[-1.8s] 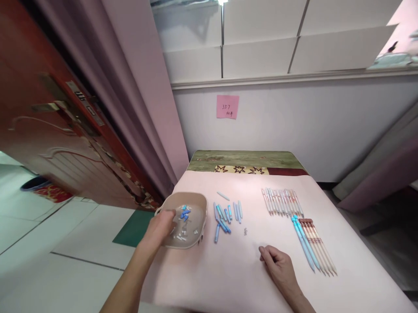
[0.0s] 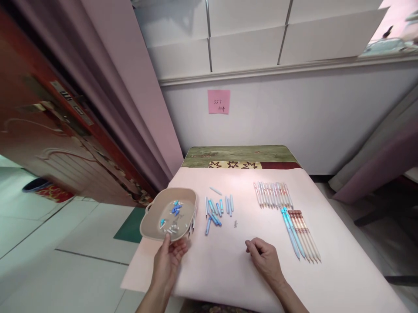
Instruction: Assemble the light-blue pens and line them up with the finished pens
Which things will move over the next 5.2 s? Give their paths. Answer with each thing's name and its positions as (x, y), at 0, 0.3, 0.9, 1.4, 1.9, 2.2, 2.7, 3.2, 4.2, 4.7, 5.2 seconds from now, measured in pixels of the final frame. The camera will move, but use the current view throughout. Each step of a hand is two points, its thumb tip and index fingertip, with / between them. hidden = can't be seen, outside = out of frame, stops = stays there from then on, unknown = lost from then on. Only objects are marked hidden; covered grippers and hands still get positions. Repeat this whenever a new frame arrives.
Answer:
beige plastic basket: (169, 213) (169, 207) (167, 205) (167, 205) (167, 205) (169, 210) (170, 213) stops
bunch of white pen refills: (193, 223) (193, 223) (192, 214) (205, 210) stops
white pen refill: hidden hidden hidden hidden hidden hidden hidden hidden (212, 227) (211, 239) (215, 238)
left hand: (171, 234)/(178, 238) (171, 227)/(177, 230) (194, 230)/(193, 224) (206, 225)/(208, 218) (188, 228)/(184, 215) (182, 232)/(187, 227) (197, 238)/(200, 230) (216, 248)/(221, 248) (210, 237)/(213, 236) (212, 233)/(212, 238) (218, 234)/(215, 234)
right hand: (248, 242)/(250, 255) (248, 242)/(250, 255) (247, 243)/(249, 255) (247, 243)/(249, 256) (246, 242)/(249, 255) (245, 242)/(248, 255) (247, 230)/(248, 238) (231, 208)/(228, 209) (214, 220)/(215, 224) (234, 210)/(234, 214) (231, 203)/(234, 207)

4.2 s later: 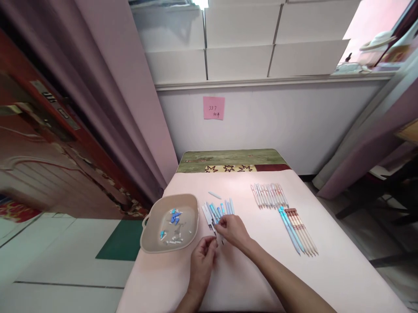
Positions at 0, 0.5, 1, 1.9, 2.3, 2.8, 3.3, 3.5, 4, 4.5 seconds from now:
white pen refill: (216, 232) (218, 244) (223, 242) (230, 208) (234, 206) (239, 208) hidden hidden hidden hidden
light-blue pen barrel: (231, 207) (231, 207) (231, 208) (246, 224) (248, 222) (251, 222) (252, 218) (258, 215) (258, 219) (264, 214)
left hand: (217, 242)/(219, 241) (219, 237)/(218, 242) (226, 238)/(222, 238) (232, 204)/(226, 204) (235, 201)/(228, 201) (241, 206)/(236, 206) (229, 215)/(233, 218) (227, 231)/(228, 235) (223, 241)/(224, 246) (224, 244)/(224, 249)
right hand: (218, 225)/(219, 228) (237, 212)/(237, 217) (232, 206)/(236, 210) (249, 227)/(245, 224) (250, 227)/(246, 223) (250, 227)/(246, 222) (252, 224)/(250, 222) (256, 219)/(255, 218) (258, 220)/(257, 217) (239, 226)/(238, 227)

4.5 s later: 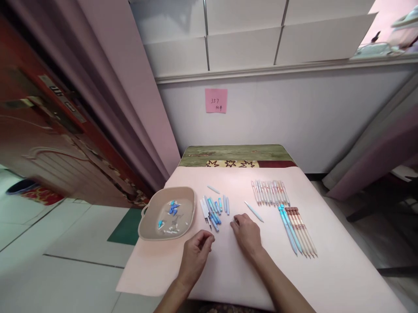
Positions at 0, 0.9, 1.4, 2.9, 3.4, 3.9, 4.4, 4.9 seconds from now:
light-blue pen barrel: (255, 213) (255, 213) (255, 213) (255, 213) (260, 207) (250, 213) (248, 214) (246, 216)
small metal pen spring: (231, 223) (198, 209) hidden hidden hidden hidden hidden hidden
left hand: (214, 238)/(214, 243) (197, 208)/(197, 210) (181, 206)/(181, 214) (191, 211)/(191, 214) (214, 237)/(214, 233) (216, 232)/(211, 226) (219, 232)/(213, 217) (220, 234)/(217, 219)
right hand: (234, 222)/(233, 222) (199, 205)/(201, 208) (190, 204)/(191, 202) (238, 217)/(235, 221) (257, 210)/(258, 209) (254, 215)/(255, 217) (238, 208)/(237, 208) (217, 228)/(218, 225)

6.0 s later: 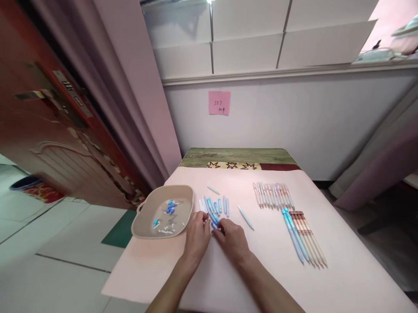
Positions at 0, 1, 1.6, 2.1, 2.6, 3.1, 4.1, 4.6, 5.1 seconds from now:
light-blue pen barrel: (214, 190) hidden (227, 193) (223, 216) (233, 233) (227, 226) stops
right hand: (218, 230)/(218, 229) (269, 199)/(264, 202) (256, 198)/(252, 195) (228, 220)/(224, 213) (269, 201)/(262, 201) (248, 203)/(246, 205) (222, 223)/(224, 223) (220, 224)/(221, 225) (230, 207)/(227, 210)

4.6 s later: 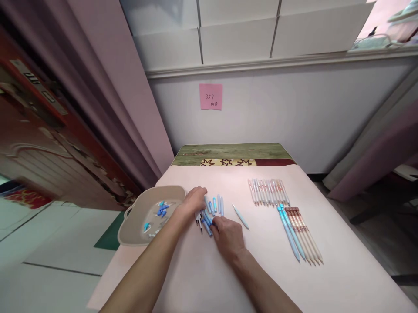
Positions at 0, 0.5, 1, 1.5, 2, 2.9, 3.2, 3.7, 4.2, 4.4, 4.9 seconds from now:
light-blue pen top with bright clip: hidden (219, 206) (218, 214) (215, 224) (223, 216) (223, 215) (222, 214) (225, 212) (224, 214) stops
left hand: (202, 207)/(208, 196) (207, 205)/(210, 197) (210, 207)/(212, 207) (216, 218)/(215, 223) (184, 212)/(183, 209) (143, 229)/(148, 228) (145, 231)/(149, 230) (163, 212)/(165, 212) (211, 216)/(212, 214) (213, 216)/(212, 214) (217, 219)/(214, 218)
right hand: (214, 226)/(215, 227) (223, 209)/(220, 212) (220, 215)/(213, 220) (217, 225)/(211, 235) (221, 221)/(217, 218) (222, 216)/(220, 209) (222, 215)/(220, 208) (224, 213)/(224, 210) (223, 215)/(224, 211) stops

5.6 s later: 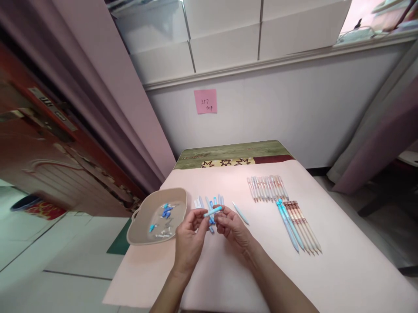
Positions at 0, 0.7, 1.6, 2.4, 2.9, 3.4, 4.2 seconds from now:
right hand: (218, 218)/(216, 210) (215, 216)/(212, 218) (215, 219)/(216, 226) (220, 216)/(219, 214) (221, 215)/(220, 212) stops

